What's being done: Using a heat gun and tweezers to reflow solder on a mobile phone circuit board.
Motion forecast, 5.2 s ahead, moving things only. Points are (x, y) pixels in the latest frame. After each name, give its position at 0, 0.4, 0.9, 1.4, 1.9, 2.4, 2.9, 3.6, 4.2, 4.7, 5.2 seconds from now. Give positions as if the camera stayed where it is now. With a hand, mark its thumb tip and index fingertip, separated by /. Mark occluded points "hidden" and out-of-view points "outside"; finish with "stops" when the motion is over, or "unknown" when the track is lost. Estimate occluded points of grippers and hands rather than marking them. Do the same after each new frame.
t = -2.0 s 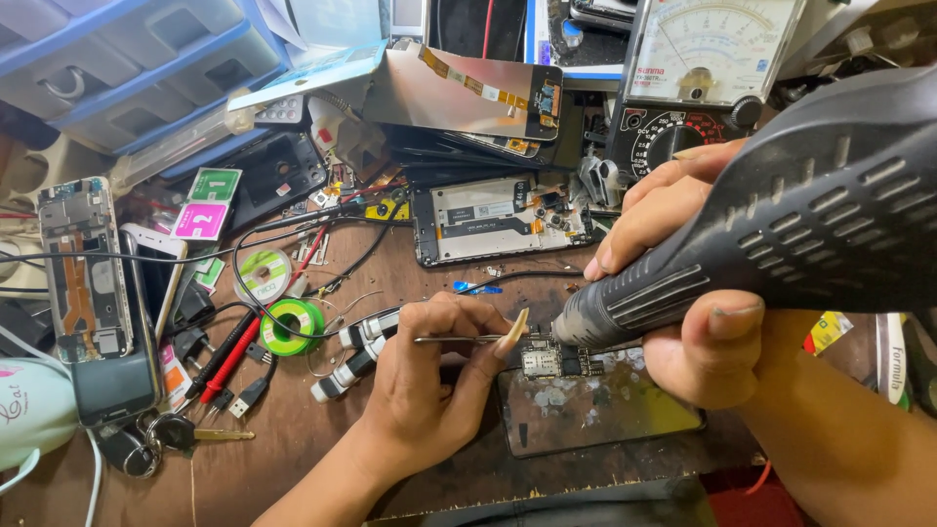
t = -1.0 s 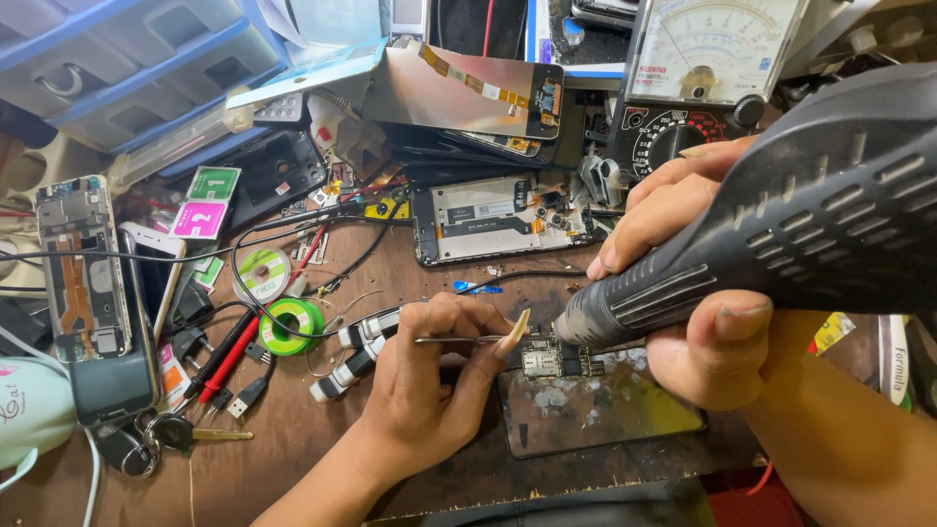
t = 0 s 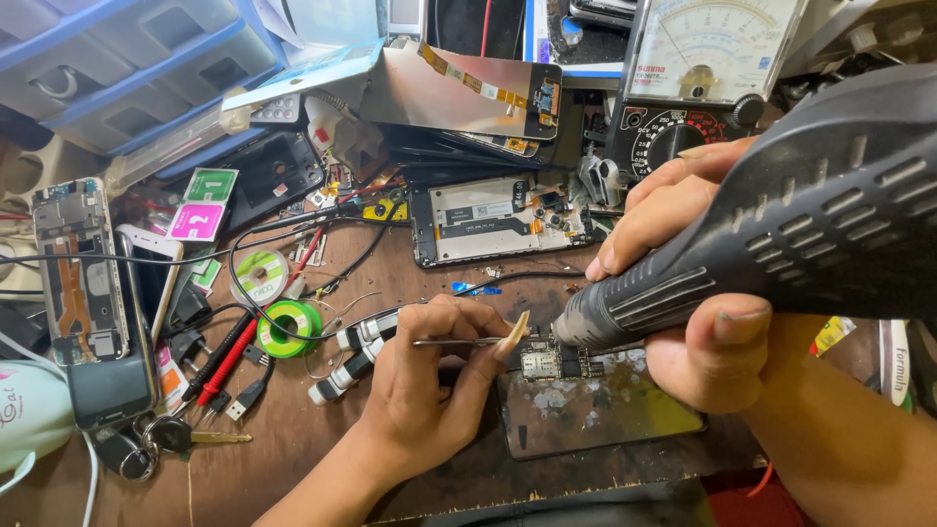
black heat gun: (779, 230) (777, 231) (776, 229) (785, 229) (787, 229) (790, 224) (795, 221) (788, 228) (777, 225) (825, 224) (804, 229)
metal tweezers: (468, 343) (466, 339) (468, 340) (461, 337) (427, 319) (430, 323) (433, 334) (438, 343) (439, 347) (443, 338) (448, 342)
left hand: (497, 347)/(462, 335) (495, 345)/(460, 334) (495, 347)/(460, 334) (496, 344)/(455, 334) (469, 321)/(422, 314) (474, 326)/(425, 321) (479, 331)/(435, 334) (483, 338)/(439, 334) (484, 338)/(441, 334) (482, 333)/(440, 329) (490, 336)/(445, 331)
right hand: (725, 304)/(609, 279) (726, 302)/(610, 278) (724, 304)/(614, 272) (728, 302)/(613, 278) (729, 305)/(612, 281) (721, 300)/(641, 267) (733, 298)/(632, 285) (721, 301)/(642, 269) (701, 298)/(675, 180) (739, 302)/(639, 283) (742, 309)/(647, 271)

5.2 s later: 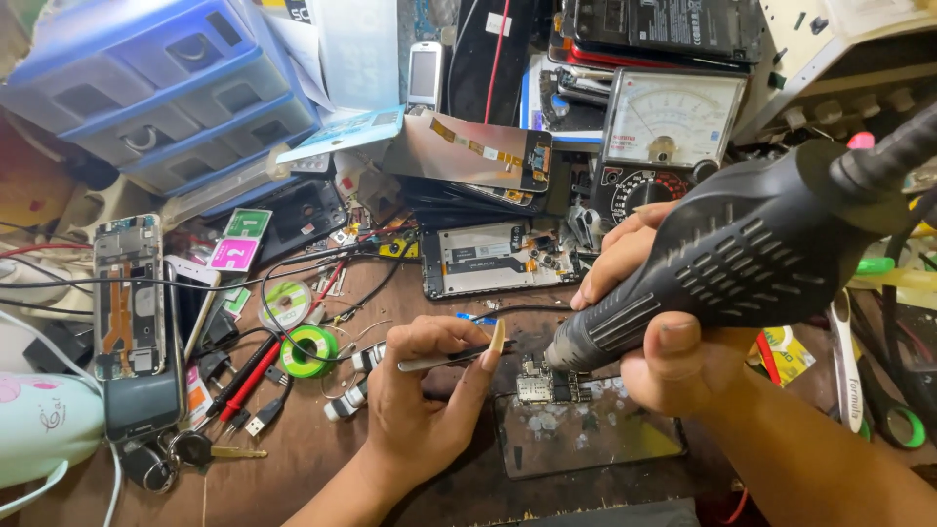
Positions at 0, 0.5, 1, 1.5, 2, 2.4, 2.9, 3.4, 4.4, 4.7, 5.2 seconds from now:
metal tweezers: (451, 359) (449, 358) (453, 361) (464, 359) (468, 358) stops
left hand: (488, 354)/(449, 349) (487, 356)/(448, 343) (489, 363)/(456, 352) (499, 364)/(462, 348) (502, 364)/(469, 344) (503, 365)/(471, 344) (505, 364)/(471, 349) (505, 364)/(471, 348) stops
right hand: (674, 317)/(614, 295) (673, 315)/(613, 305) (668, 319)/(613, 301) (661, 314)/(598, 307) stops

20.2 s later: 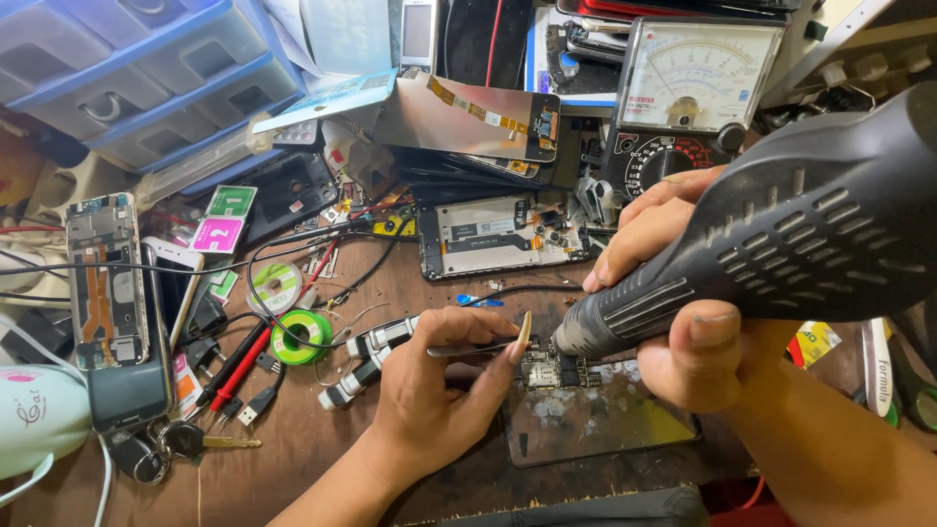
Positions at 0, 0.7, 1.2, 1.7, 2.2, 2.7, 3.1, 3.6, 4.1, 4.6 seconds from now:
right hand: (699, 303)/(618, 293) (699, 307)/(618, 291) (699, 308)/(622, 288) (699, 307)/(619, 288) (700, 309)/(637, 268) (695, 307)/(616, 294) (696, 306)/(623, 289) (701, 304)/(628, 282) (702, 311)/(614, 295) (705, 316)/(620, 289)

